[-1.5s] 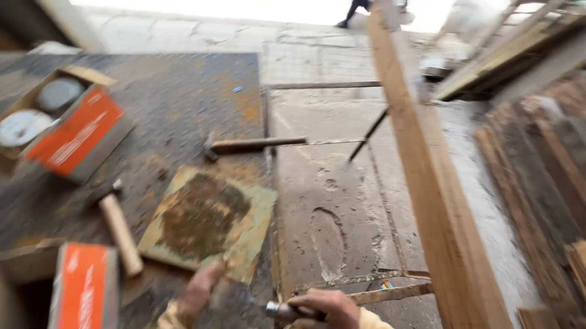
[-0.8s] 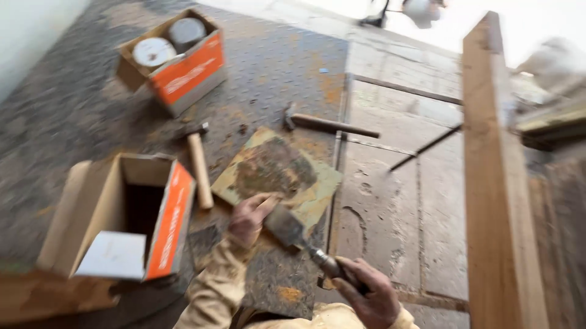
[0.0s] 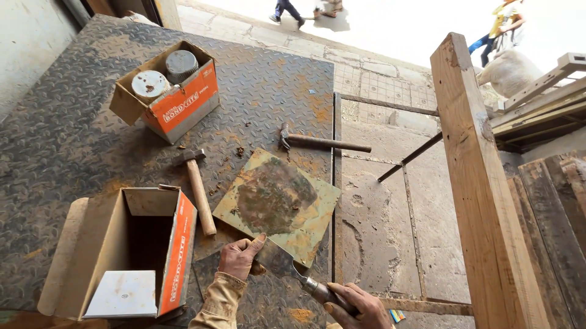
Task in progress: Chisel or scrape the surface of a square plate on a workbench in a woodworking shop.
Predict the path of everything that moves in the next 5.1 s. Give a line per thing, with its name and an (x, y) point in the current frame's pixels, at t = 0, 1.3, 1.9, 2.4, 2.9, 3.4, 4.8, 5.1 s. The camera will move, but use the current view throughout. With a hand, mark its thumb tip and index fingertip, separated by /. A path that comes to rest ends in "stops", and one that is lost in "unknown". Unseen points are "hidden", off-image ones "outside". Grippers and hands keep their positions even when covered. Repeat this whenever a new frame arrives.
wide chisel with dark wooden handle: (307, 281) (316, 197) (302, 125) (305, 132) stops
stained green square plate: (277, 204) (277, 204) (277, 204) (277, 204) (280, 214) (305, 234) (313, 234) (313, 234)
small thin metal scraper sheet: (206, 272) (206, 272) (206, 272) (206, 272) hidden hidden (202, 272) (227, 283)
left hand: (262, 236)/(254, 255) (256, 268)/(249, 258) (244, 290)/(239, 284) (256, 248)/(254, 245) (247, 213)/(225, 202) (266, 222)/(239, 211) (219, 290)/(208, 280) (206, 300)/(200, 292)
right hand: (328, 306)/(329, 281) (326, 221)/(330, 216) (307, 134)/(312, 128) (298, 238)/(293, 241) (328, 201)/(335, 187) (354, 228)/(357, 220) (329, 247)/(332, 233) (337, 256)/(338, 244)

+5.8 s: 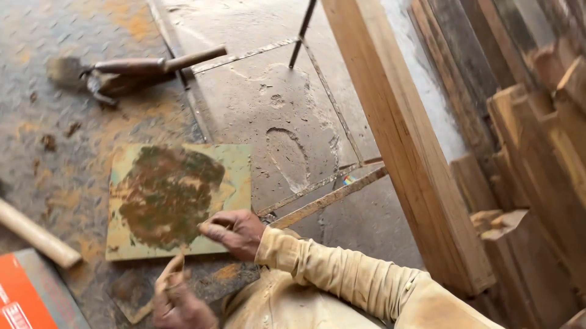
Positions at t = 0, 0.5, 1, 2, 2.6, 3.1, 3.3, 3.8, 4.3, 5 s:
empty orange cardboard box: (32, 297) (32, 297) (32, 297) (32, 297) (32, 297) (32, 297) (32, 297) (32, 297) (4, 313) outside
left hand: (172, 279)/(178, 269) (261, 210)/(230, 186) (192, 244)/(165, 233) (237, 301)/(230, 279) outside/(250, 312) outside/(256, 315) outside outside outside outside
right hand: (204, 234)/(202, 232) (266, 221)/(238, 225) (259, 185)/(250, 201) (342, 261)/(336, 265) (346, 305)/(342, 304) (350, 306)/(344, 305) (346, 312)/(343, 308) (324, 295)/(321, 293) (291, 275)/(292, 274) (266, 253)/(270, 255)

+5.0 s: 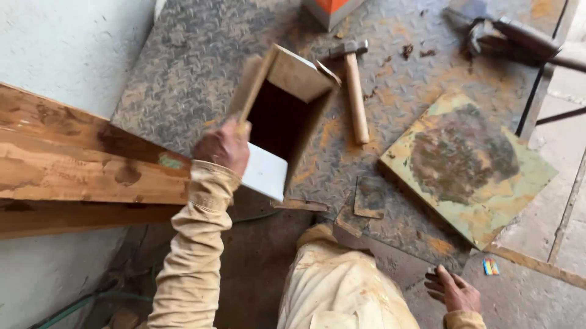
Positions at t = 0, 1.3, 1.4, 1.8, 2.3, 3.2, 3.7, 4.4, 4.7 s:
empty orange cardboard box: (279, 123) (209, 103) stops
short flat wood scrap: (300, 205) (321, 208) (313, 198) (278, 153) stops
hammer with light wooden handle: (355, 91) (355, 91) (355, 91) (355, 91) (347, 78) (333, 97) stops
left hand: (244, 125)/(236, 122) (315, 216)/(316, 196) (309, 202)/(311, 189) (347, 148)/(331, 121) (351, 139)/(352, 119) outside/(548, 305) outside/(484, 322) outside outside
right hand: (441, 267)/(435, 270) (380, 230)/(387, 215) (384, 231)/(391, 219) (389, 233)/(394, 225) (465, 251)/(435, 240) (468, 316)/(442, 284) outside/(412, 328) outside outside

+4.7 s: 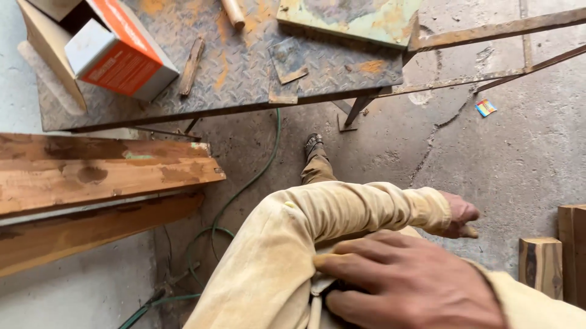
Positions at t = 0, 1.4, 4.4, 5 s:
left hand: (476, 239)/(463, 224) (477, 218)/(466, 202) unknown
right hand: (359, 327)/(336, 297) (407, 287)/(396, 273) unknown

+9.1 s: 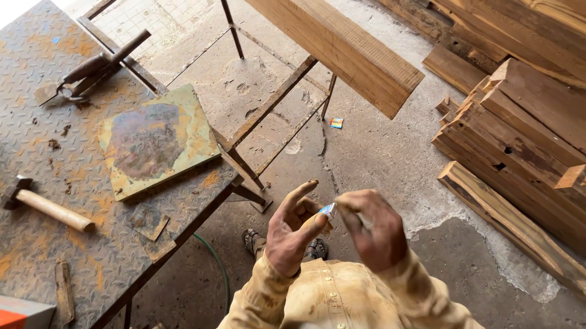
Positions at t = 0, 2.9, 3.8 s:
small blue matchbox: (327, 211) hidden (291, 200)
left hand: (324, 218)/(316, 183) (469, 259)/(495, 216) (291, 205)/(270, 180)
right hand: (343, 209)/(340, 203) (388, 235)/(399, 222) (375, 205)/(369, 197)

